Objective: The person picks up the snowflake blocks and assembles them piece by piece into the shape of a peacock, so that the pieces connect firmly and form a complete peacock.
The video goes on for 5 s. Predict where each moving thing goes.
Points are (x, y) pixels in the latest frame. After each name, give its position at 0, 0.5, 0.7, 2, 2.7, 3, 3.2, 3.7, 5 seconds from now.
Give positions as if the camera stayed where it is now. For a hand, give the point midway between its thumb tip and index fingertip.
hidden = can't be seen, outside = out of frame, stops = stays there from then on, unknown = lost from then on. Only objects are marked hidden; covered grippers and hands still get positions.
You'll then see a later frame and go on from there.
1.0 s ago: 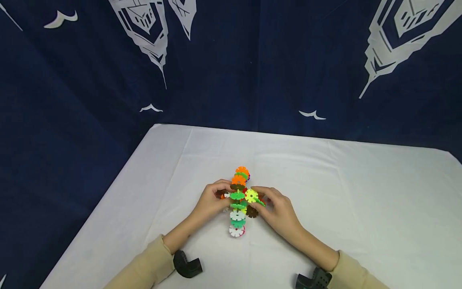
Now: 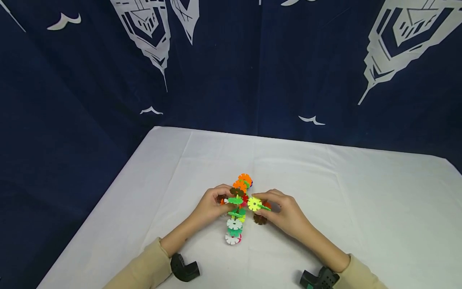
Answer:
joined red and green snowflake blocks: (266, 207) (264, 210) (264, 209) (262, 210) (263, 207) (263, 205) (263, 206) (264, 207) (271, 178)
neon yellow snowflake block: (254, 204) (252, 208) (252, 208) (251, 210) (252, 206) (251, 204) (252, 205) (254, 206) (266, 181)
multicolored snowflake block peacock assembly: (237, 207) (238, 209) (239, 209) (239, 212) (239, 210) (240, 208) (240, 209) (243, 209) (259, 188)
right hand: (260, 206) (257, 209) (257, 209) (256, 211) (257, 209) (257, 208) (257, 208) (258, 209) (275, 180)

